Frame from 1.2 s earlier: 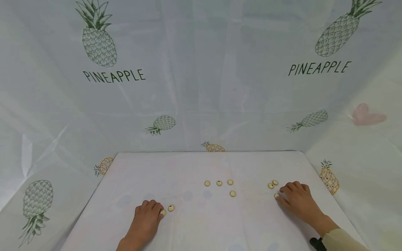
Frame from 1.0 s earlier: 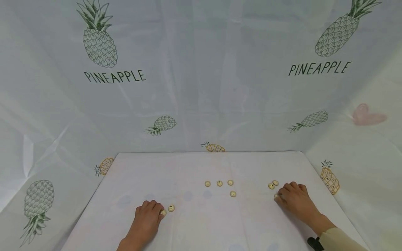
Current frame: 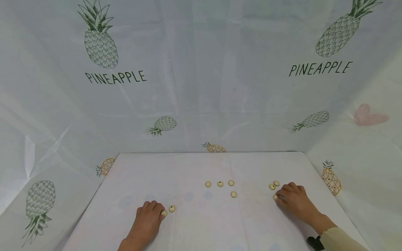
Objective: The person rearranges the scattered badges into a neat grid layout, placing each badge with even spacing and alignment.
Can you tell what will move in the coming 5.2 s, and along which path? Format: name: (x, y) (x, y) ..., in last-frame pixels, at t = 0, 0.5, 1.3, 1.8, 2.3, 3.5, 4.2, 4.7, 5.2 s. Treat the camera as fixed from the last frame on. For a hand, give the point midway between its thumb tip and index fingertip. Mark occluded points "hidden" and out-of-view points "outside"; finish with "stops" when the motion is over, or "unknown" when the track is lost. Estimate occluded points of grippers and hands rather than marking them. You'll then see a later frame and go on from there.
round cream-gold badge: (275, 197) (256, 193) (232, 194) (223, 194) stops
right hand: (280, 201) (260, 197) (234, 197) (226, 197) (224, 198) (225, 196) (247, 191) (259, 190) (280, 188)

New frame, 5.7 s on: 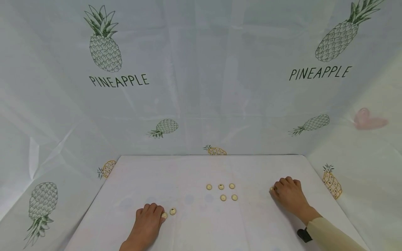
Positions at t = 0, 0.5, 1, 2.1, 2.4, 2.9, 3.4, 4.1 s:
round cream-gold badge with dark spot: (271, 190) (270, 192) (270, 192) (255, 192) (246, 194) (231, 195) (219, 196) (210, 197)
right hand: (277, 193) (275, 196) (274, 197) (260, 194) (250, 196) (235, 196) (223, 197) (213, 199)

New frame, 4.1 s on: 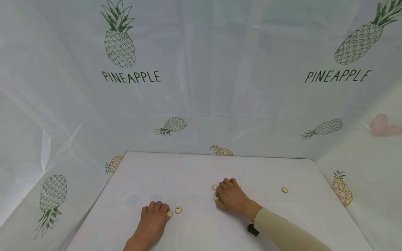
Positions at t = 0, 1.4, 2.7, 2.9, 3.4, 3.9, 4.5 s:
right hand: (220, 200) (228, 191) (292, 192) (292, 193) (287, 191) (288, 194) (287, 194)

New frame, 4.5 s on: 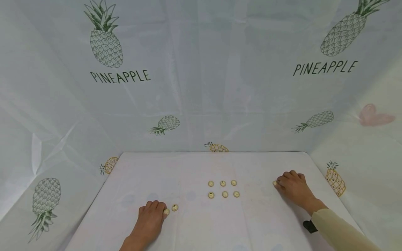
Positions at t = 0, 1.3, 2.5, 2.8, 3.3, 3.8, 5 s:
round cream-gold badge: (275, 183) (269, 185) (243, 205) (241, 208) (241, 209) (240, 210) hidden
right hand: (280, 187) (275, 187) (248, 207) (244, 212) (244, 213) (243, 213) (213, 197)

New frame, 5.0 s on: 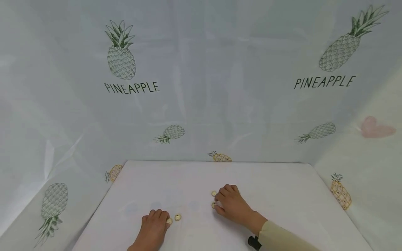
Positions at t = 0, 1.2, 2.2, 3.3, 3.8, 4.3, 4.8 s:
round cream-gold badge with dark spot: (178, 218) (178, 217) (180, 216) (221, 208) (236, 216) (233, 219) (230, 218)
right hand: (217, 207) (178, 221) (184, 218) (223, 212) (239, 219) (237, 222) (234, 222)

